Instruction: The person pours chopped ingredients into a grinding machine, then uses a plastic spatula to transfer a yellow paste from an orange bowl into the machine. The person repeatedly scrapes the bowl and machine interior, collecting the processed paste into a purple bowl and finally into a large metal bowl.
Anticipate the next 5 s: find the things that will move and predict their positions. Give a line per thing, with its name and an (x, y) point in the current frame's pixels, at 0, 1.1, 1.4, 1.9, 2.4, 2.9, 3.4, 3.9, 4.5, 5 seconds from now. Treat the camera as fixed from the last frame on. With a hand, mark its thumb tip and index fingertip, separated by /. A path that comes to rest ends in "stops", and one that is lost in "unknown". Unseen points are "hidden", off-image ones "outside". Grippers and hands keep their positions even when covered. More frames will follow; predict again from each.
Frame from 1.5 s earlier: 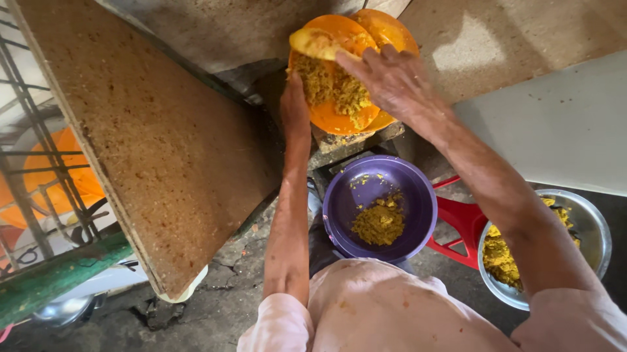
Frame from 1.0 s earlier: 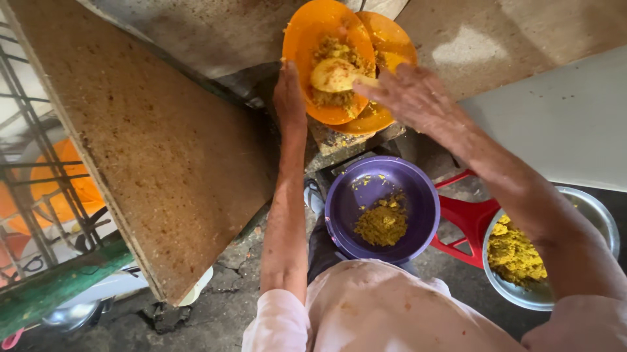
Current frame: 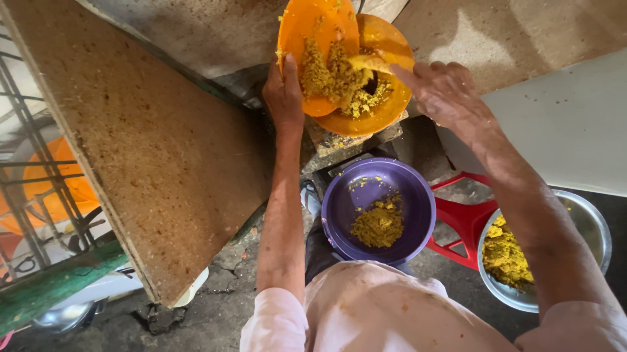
shallow orange plastic bowl: (317, 51) (314, 55) (314, 55) (291, 54) (274, 55) (285, 60) (285, 62) (309, 62) (315, 50) (320, 53)
yellow-stained plastic spatula: (377, 65) (369, 78) (351, 70) (372, 109) (348, 102) (386, 64) (374, 60) (340, 82) (369, 52) (359, 61)
left hand: (288, 58)/(287, 52) (284, 63)/(280, 54) (283, 61)/(281, 52) (264, 65)/(261, 56) (247, 76)/(249, 70) (258, 78)/(254, 69) (259, 80)/(255, 72) (279, 71)/(278, 66) (287, 52)/(278, 34) (291, 60)/(289, 50)
right hand: (423, 88)/(393, 66) (406, 95)/(383, 74) (399, 90)/(372, 75) (408, 120)/(378, 101) (390, 122)/(358, 96) (409, 100)/(399, 67) (406, 76)/(391, 57) (388, 97)/(354, 83) (410, 80)/(381, 58) (400, 86)/(369, 64)

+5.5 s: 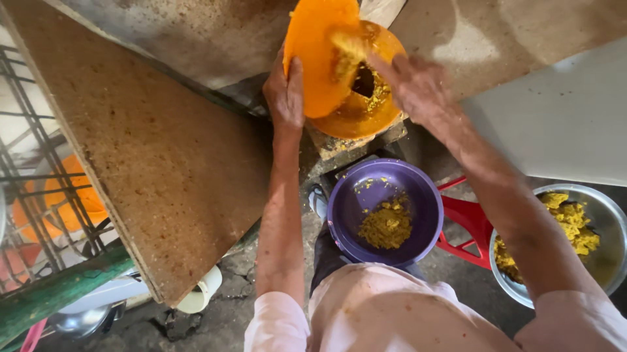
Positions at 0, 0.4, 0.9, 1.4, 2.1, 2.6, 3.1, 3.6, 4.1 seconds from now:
shallow orange plastic bowl: (322, 54) (323, 41) (322, 38) (270, 44) outside hidden hidden hidden hidden
yellow-stained plastic spatula: (359, 49) (358, 75) (358, 66) (369, 48) (537, 215) (534, 174) (367, 70) (366, 110) (371, 80)
left hand: (293, 62)/(286, 44) (299, 59)/(297, 32) (288, 56)/(282, 35) (246, 72)/(236, 60) outside unknown
right hand: (407, 76)/(371, 56) (405, 84)/(371, 68) (407, 96)/(382, 67) (411, 86)/(374, 58) (547, 242)/(530, 221) (544, 208)/(543, 184) (406, 84)/(370, 52) (416, 123)/(371, 103) (404, 105)/(384, 71)

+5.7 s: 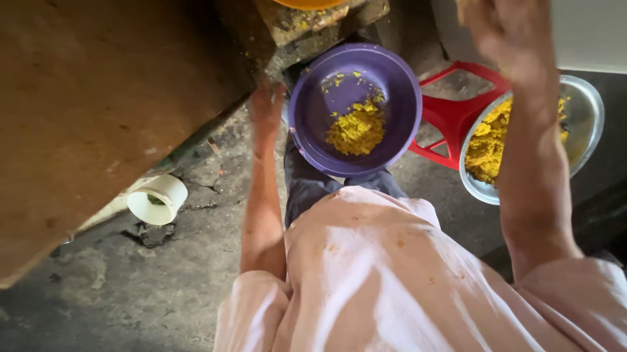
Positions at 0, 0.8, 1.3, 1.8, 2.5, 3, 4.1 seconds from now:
yellow-stained plastic spatula: hidden (385, 152) (370, 166) (403, 131) outside outside outside
purple plastic bowl: (355, 110) (365, 115) (368, 102) (359, 94) (347, 100) (338, 97) (348, 102)
left hand: (284, 83)/(264, 65) (332, 179)/(332, 178) (329, 176)/(323, 167) (309, 175)/(308, 167) (299, 174)/(300, 170) (291, 169)/(294, 167) (306, 168)/(306, 165)
right hand: (474, 22)/outside (410, 165)/(391, 153) (402, 168)/(377, 158) (431, 137)/(412, 123) outside outside outside

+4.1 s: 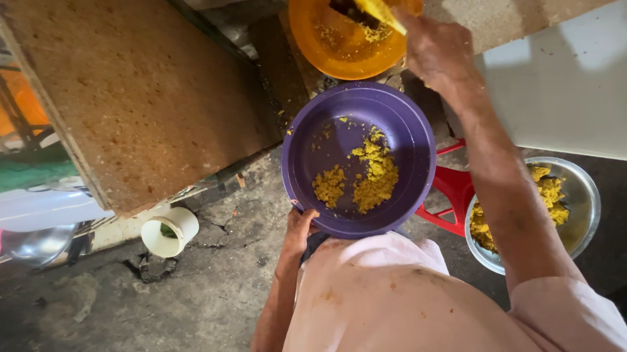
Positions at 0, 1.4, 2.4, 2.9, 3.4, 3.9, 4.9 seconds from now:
yellow-stained plastic spatula: (385, 15) (463, 71) outside outside outside outside outside
orange grinder lid with feed hole: (353, 24) (353, 24) outside (310, 7) (325, 30) (282, 27) (263, 15)
purple plastic bowl: (358, 159) (374, 163) stops
left hand: (313, 210)/(313, 208) (312, 141)/(313, 133) (314, 52)/(321, 68) (271, 71)/(276, 91) (288, 83)/(293, 97) (259, 91)/(264, 105) (251, 84)/(258, 95)
right hand: (410, 37)/(396, 9) (480, 94)/(479, 74) (425, 25)/outside outside (400, 3)/outside outside outside

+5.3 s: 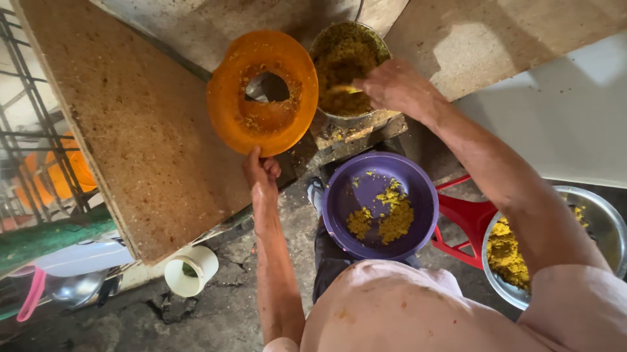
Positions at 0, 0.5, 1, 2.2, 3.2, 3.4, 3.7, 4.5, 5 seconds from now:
yellow-stained plastic spatula: (350, 89) (363, 79) (347, 66) (423, 185) (477, 109) (425, 67) (375, 30) outside (379, 33)
orange grinder lid with feed hole: (263, 93) (268, 90) (268, 95) (373, 43) stops
purple plastic bowl: (379, 206) (379, 206) (379, 206) (379, 206) (390, 144) (363, 99) (352, 41) (331, 19) (320, 13)
left hand: (255, 146)/(262, 157) (263, 142)/(268, 153) (264, 145)/(270, 151) (325, 183)/(312, 179) (316, 195)/(302, 164) (295, 121)/(279, 86) (290, 45)/(278, 5) (279, 28)/outside (271, 23)/outside
right hand: (371, 94)/(357, 80) (382, 80)/(365, 76) (361, 72)/(350, 60) (438, 202)/(436, 187) (521, 147)/(494, 110) (466, 93)/(431, 63) (414, 45)/(389, 29) (408, 13)/outside (434, 44)/(381, 29)

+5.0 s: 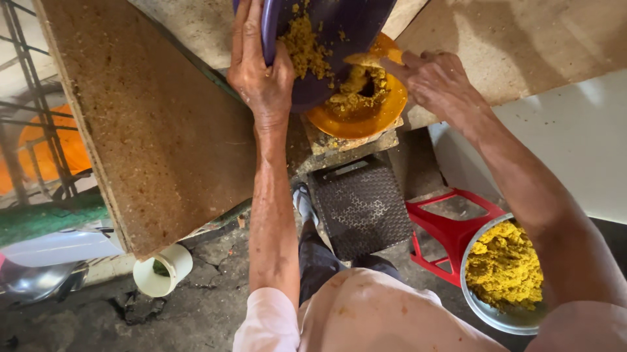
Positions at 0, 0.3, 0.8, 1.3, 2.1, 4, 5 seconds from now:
yellow-stained plastic spatula: (373, 60) (352, 109) hidden hidden (350, 70) (375, 73) (319, 10)
purple plastic bowl: (318, 35) (314, 36) (317, 40) (303, 43) (317, 40) (269, 47) (278, 47)
left hand: (270, 40)/(257, 0) (265, 39)/(248, 3) (250, 55)/(221, 11) (234, 73)/(202, 24) (253, 65)/(237, 26) (219, 66)/(200, 31) (215, 84)/(179, 41)
right hand: (423, 76)/(376, 56) (387, 117)/(358, 99) outside (370, 4)/outside (395, 80)/(359, 73) (412, 91)/(386, 82) (365, 28)/(334, 8)

